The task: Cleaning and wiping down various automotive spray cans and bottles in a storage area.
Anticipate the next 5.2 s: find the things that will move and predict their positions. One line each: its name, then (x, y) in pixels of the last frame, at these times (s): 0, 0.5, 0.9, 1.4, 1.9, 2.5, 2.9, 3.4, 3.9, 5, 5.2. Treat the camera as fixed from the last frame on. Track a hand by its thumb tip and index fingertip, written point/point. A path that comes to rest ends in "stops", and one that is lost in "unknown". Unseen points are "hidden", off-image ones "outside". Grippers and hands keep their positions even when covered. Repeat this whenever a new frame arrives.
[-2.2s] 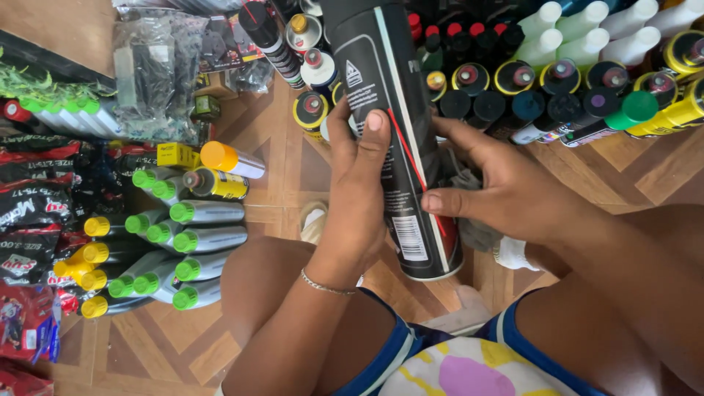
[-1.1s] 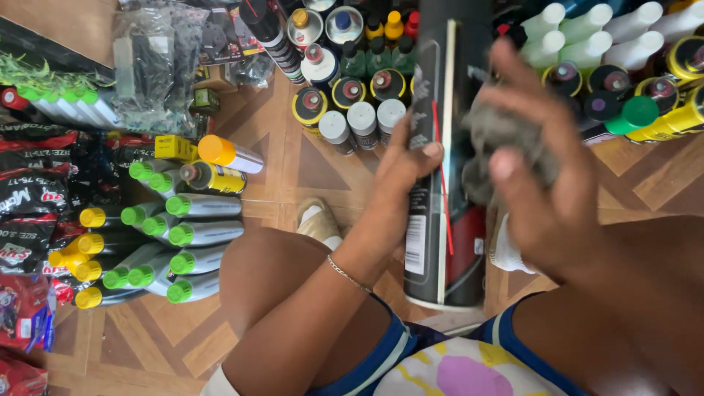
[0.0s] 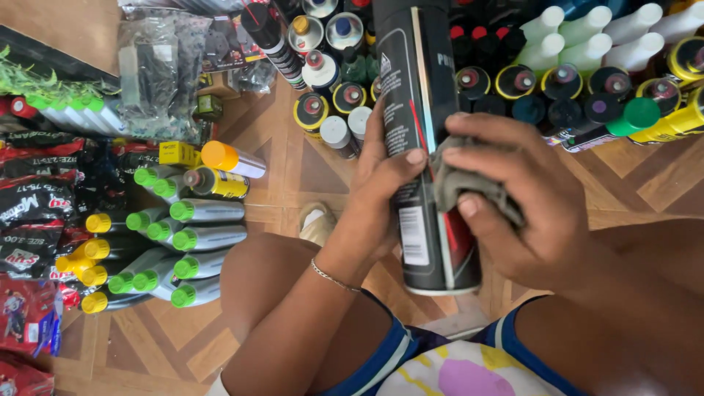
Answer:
black spray can with red straw: (427, 143) (432, 133) (436, 133) (432, 127) (437, 136) (525, 224) (608, 226) (661, 160) (660, 140) (624, 127) (617, 124)
gray cleaning cloth: (473, 185) (507, 130) (508, 154) (508, 162) (507, 148) outside outside (687, 148) hidden hidden hidden
white and green CVT cleaner spray can: (276, 47) (276, 47) (276, 47) (276, 47) (276, 47) (276, 47) (276, 47) (276, 47) (276, 47) (262, 66) (258, 63)
left hand: (416, 160)/(400, 91) (422, 187)/(388, 74) (438, 216)/(381, 72) (444, 219)/(373, 72) (442, 214)/(389, 64) (453, 312)/(492, 182) (461, 194)/(479, 215) (438, 175)/(444, 161) (439, 190)/(444, 163) (265, 69)/(216, 42) (266, 66)/(229, 46)
right hand: (468, 191)/(459, 151) (483, 165)/(482, 83) (464, 209)/(483, 83) (459, 218)/(498, 84) (471, 195)/(503, 77) (657, 200)/(638, 67) outside/(695, 144) (660, 168)/(694, 125) (678, 153)/outside (521, 183)/(504, 150) (451, 197)/(434, 163)

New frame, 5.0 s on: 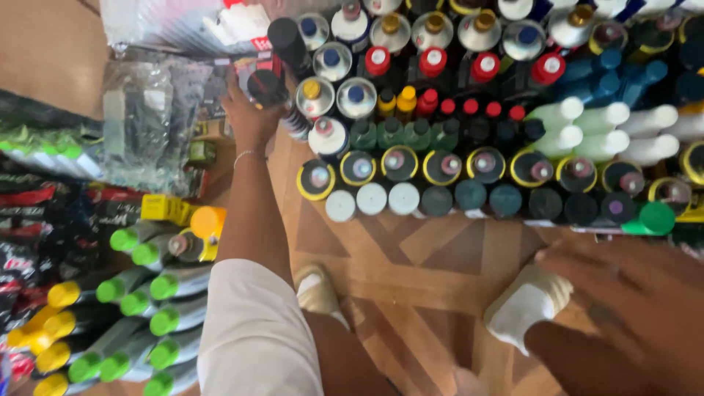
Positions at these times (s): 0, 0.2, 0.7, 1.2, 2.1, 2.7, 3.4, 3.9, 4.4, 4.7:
gray cleaning cloth: hidden hidden (591, 337) outside (477, 342) (534, 297) (627, 287) outside (531, 387) outside
white and green CVT cleaner spray can: (277, 101) (272, 95) (194, 90) (345, 224) (404, 324) (468, 179) (464, 187) (503, 259) (477, 200) (543, 286)
left hand: (282, 106)/(230, 73) (282, 101)/(243, 76) (198, 70)/(131, 41) (335, 249)/(177, 135) outside/(373, 229) (472, 282)/(441, 181) (430, 270)/(460, 213) (452, 287)/(518, 292) (418, 252)/(471, 256) (497, 316)/(541, 298)
right hand: (611, 317)/(596, 280) (533, 329)/(516, 288) (559, 350)/(523, 279) outside outside/(415, 285) (493, 283)/(506, 191) (464, 370)/(494, 280) outside outside outside

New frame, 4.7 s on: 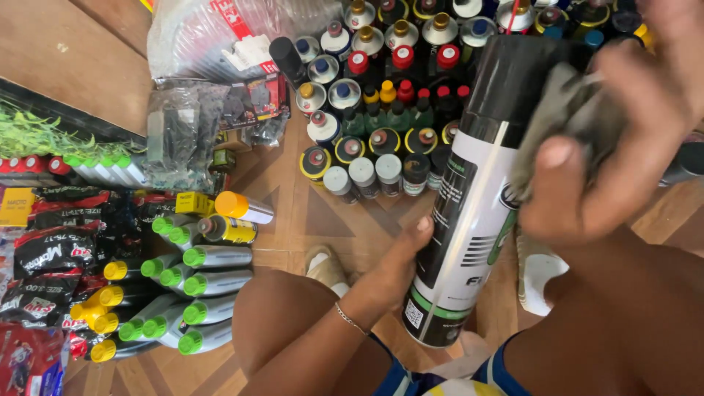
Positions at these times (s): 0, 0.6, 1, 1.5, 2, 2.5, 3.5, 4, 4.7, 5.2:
gray cleaning cloth: (567, 121) (551, 125) (542, 127) (383, 248) (479, 108) (424, 230) (426, 233) (475, 173) (415, 283) (489, 154)
white and green CVT cleaner spray can: (475, 209) (436, 138) (465, 198) (342, 129) (455, 207) (377, 150) (368, 169) (420, 190) (348, 173) (423, 208)
left hand: (423, 216)/(469, 214) (401, 191)/(416, 153) (426, 232)/(439, 188) (323, 162)/(366, 153) (422, 211)/(444, 182) (347, 166)/(389, 152) (334, 170)/(381, 146) (398, 209)/(418, 166) (307, 172)/(364, 151) (418, 210)/(406, 169)
right hand: (546, 151)/(591, 67) (399, 255)/(393, 208) (569, 115)/(581, 28) (380, 278)/(360, 215) (461, 142)/(480, 110) (424, 256)/(419, 218) (427, 264)/(414, 228) (450, 205)/(460, 173) (435, 302)/(411, 271) (457, 170)/(472, 147)

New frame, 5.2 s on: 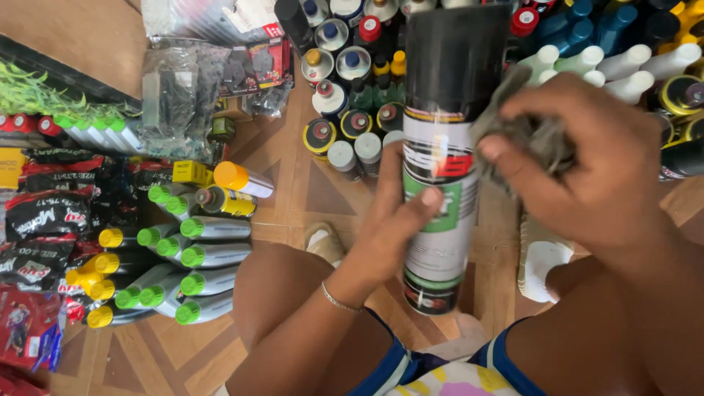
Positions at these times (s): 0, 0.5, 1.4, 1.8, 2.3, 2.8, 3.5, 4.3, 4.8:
gray cleaning cloth: (526, 130) (548, 151) (468, 197) (425, 249) (430, 216) (426, 250) (432, 283) (477, 226) (443, 260)
white and green CVT cleaner spray can: (442, 187) (447, 194) (399, 188) (320, 150) (334, 152) (344, 156) (319, 168) (293, 154) (301, 152)
left hand: (438, 189)/(425, 145) (472, 223)/(419, 135) (381, 171)/(384, 123) (267, 110)/(320, 93) (280, 110)/(330, 104) (288, 114)/(349, 112) (252, 174)/(334, 123) (212, 130)/(263, 97) (223, 123)/(282, 99)
right hand: (486, 147)/(507, 121) (511, 149)/(531, 119) (436, 223)/(457, 200) (408, 278)/(415, 249) (413, 242)/(425, 213) (422, 273)/(423, 255) (404, 261)/(395, 242) (456, 233)/(439, 201) (428, 273)/(412, 219)

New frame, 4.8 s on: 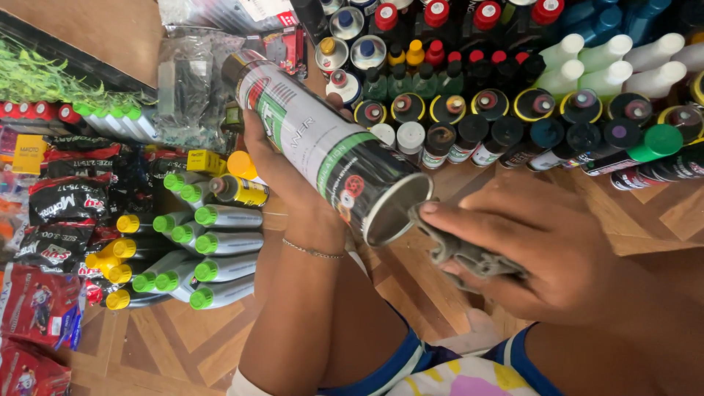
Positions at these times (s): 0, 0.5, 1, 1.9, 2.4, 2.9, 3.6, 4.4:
gray cleaning cloth: (464, 251) (451, 255) (457, 248) (456, 220) (670, 34) (511, 108) (428, 229) (513, 198)
white and green CVT cleaner spray can: (319, 143) (338, 147) (333, 145) (451, 184) (514, 208) (438, 158) (368, 141) (493, 190)
left hand: (244, 112)/(302, 89) (265, 115)/(325, 98) (260, 117)/(318, 98) (434, 202)/(431, 134) (514, 263)/(491, 155) (456, 197)/(414, 104) (341, 139)/(378, 104) (496, 226)/(480, 134)
right hand: (447, 265)/(434, 209) (439, 263)/(418, 211) (441, 251)/(417, 207) (449, 272)/(475, 160) (703, 84)/(586, 31) (489, 181)/(498, 113) (404, 272)/(416, 251) (529, 158)/(607, 35)

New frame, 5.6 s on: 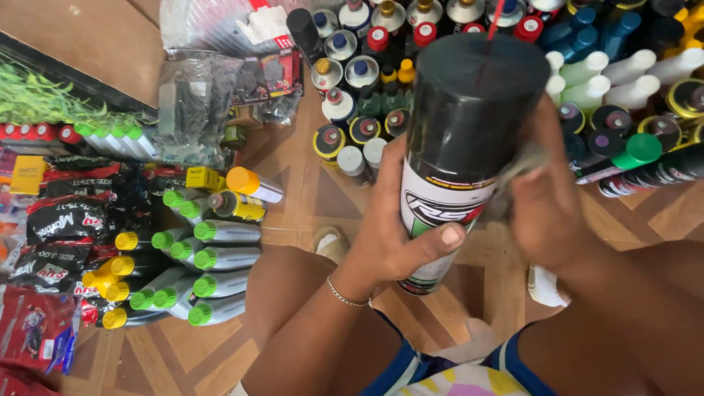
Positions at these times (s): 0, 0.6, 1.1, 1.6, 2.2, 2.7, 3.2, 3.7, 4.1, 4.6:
gray cleaning cloth: (517, 176) (634, 242) (605, 213) (588, 171) (578, 206) (564, 205) (567, 206) (512, 209) (486, 212) (533, 231)
white and green CVT cleaner spray can: (449, 187) (475, 277) (478, 262) (469, 245) (440, 261) (432, 263) (437, 264) (410, 258) (471, 238) (447, 213)
left hand: (461, 236)/(429, 138) (432, 308)/(482, 235) (439, 305)/(483, 218) (444, 294)/(479, 199) (393, 263)/(473, 247) (392, 258)/(474, 223) (395, 255)/(470, 232) (411, 239)/(436, 178) (536, 256)/(543, 125) (515, 267)/(535, 165)
right hand: (527, 164)/(531, 83) (649, 226)/(504, 184) (597, 193)/(526, 197) (614, 144)/(518, 117) (642, 176)/(529, 133) (616, 171)/(526, 151) (616, 165)/(526, 148) (534, 171)/(485, 156) (507, 180)/(476, 161) (537, 229)/(517, 158)

